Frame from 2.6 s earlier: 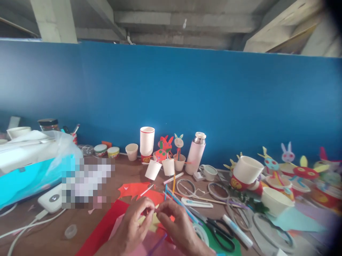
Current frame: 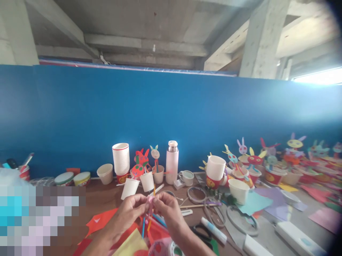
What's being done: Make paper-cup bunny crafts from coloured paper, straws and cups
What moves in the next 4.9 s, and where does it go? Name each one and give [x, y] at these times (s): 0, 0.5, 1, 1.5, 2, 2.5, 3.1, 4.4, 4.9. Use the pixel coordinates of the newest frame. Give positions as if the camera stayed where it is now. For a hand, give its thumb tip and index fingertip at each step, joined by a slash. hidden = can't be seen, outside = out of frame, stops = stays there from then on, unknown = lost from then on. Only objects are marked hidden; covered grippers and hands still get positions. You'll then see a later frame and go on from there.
right hand: [153, 199]/[155, 205] [155, 196]/[157, 203] [153, 199]/[156, 205] [152, 201]/[154, 205] [154, 200]/[155, 205] [154, 200]/[156, 202] [151, 204]/[156, 194] [150, 204]/[152, 210] [150, 201]/[153, 209]

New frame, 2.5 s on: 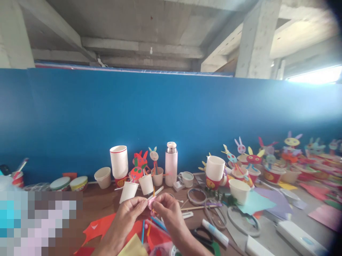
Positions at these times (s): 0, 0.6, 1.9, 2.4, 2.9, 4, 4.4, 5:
small pink paper piece: [151, 203] [150, 207] [149, 205] [149, 205] [148, 209] [144, 201] [142, 200] [128, 191]
black-handled scissors: [199, 234] [199, 234] [199, 234] [199, 234] [199, 234] [199, 234] [194, 240] [185, 216]
left hand: [150, 199]/[152, 208] [152, 205]/[149, 212] [151, 202]/[149, 211] [153, 203]/[154, 207] [151, 204]/[150, 212] [144, 197]/[143, 205] [140, 196]/[139, 204] [130, 189]/[132, 193]
right hand: [153, 204]/[156, 206] [150, 208]/[156, 197] [149, 208]/[151, 214] [150, 205]/[152, 213] [149, 206]/[152, 216] [185, 214]/[182, 218] [209, 243]/[197, 233] [198, 221]/[187, 212]

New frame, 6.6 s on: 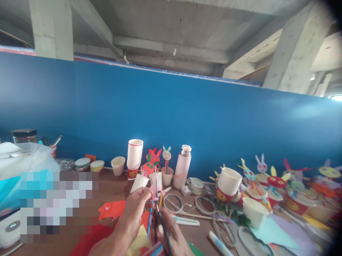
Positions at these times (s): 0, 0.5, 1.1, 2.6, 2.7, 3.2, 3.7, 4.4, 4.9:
small pink paper piece: [153, 194] [158, 196] [158, 197] [158, 198] [158, 198] [156, 197] [155, 197] [152, 198] [149, 200]

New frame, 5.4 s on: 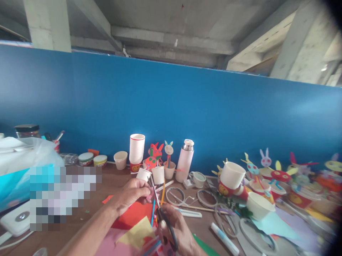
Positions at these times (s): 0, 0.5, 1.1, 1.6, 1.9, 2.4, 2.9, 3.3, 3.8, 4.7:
small pink paper piece: [150, 193] [150, 194] [149, 194] [149, 194] [148, 193] [149, 196] [150, 201] [155, 214] [160, 215] [166, 197]
black-handled scissors: [159, 206] [159, 206] [158, 207] [159, 206] [165, 201] [170, 209] [168, 212] [169, 218] [172, 228] [173, 221]
left hand: [151, 193]/[151, 195] [151, 193]/[151, 195] [151, 193]/[151, 195] [151, 193]/[150, 196] [150, 192]/[149, 196] [151, 193]/[151, 199] [153, 197]/[152, 201] [153, 212]/[155, 215] [160, 215]/[160, 219] [174, 197]/[171, 201]
right hand: [163, 225]/[156, 218] [162, 224]/[156, 217] [159, 223]/[157, 219] [158, 220]/[157, 217] [173, 214]/[168, 204] [179, 218]/[174, 213] [179, 220]/[174, 221] [167, 207]/[166, 214] [163, 214]/[165, 219] [172, 195]/[171, 204]

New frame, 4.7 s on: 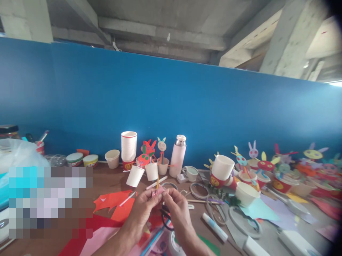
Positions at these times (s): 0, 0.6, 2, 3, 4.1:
small pink paper piece: [158, 193] [159, 194] [144, 184] [147, 183] [147, 184]
black-handled scissors: [165, 215] [163, 216] [157, 190] [154, 195] [154, 195]
left hand: [165, 192]/[163, 196] [160, 193]/[158, 199] [146, 179]/[146, 180] [148, 182]/[148, 183] [148, 181]/[147, 182]
right hand: [164, 191]/[163, 199] [161, 193]/[161, 202] [160, 203]/[153, 196] [155, 208]/[149, 205] [154, 206]/[149, 204]

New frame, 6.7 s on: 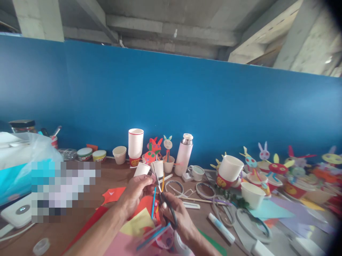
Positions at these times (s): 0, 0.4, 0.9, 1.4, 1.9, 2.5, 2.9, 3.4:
small pink paper piece: [153, 181] [152, 180] [150, 180] [149, 182] [149, 183] [149, 183] [154, 192] [159, 202]
black-handled scissors: [161, 193] [160, 194] [159, 197] [158, 197] [158, 198] [160, 197] [172, 187] [167, 190]
left hand: [154, 181]/[154, 182] [152, 181]/[152, 182] [151, 182]/[151, 183] [151, 184]/[152, 186] [149, 186]/[148, 188] [150, 186]/[149, 188] [156, 191]/[154, 195] [162, 208]/[157, 207]
right hand: [162, 204]/[157, 202] [161, 204]/[156, 203] [160, 207]/[155, 205] [161, 211]/[154, 208] [161, 211]/[156, 209] [164, 211]/[159, 206] [164, 199]/[167, 191] [159, 209]/[162, 191]

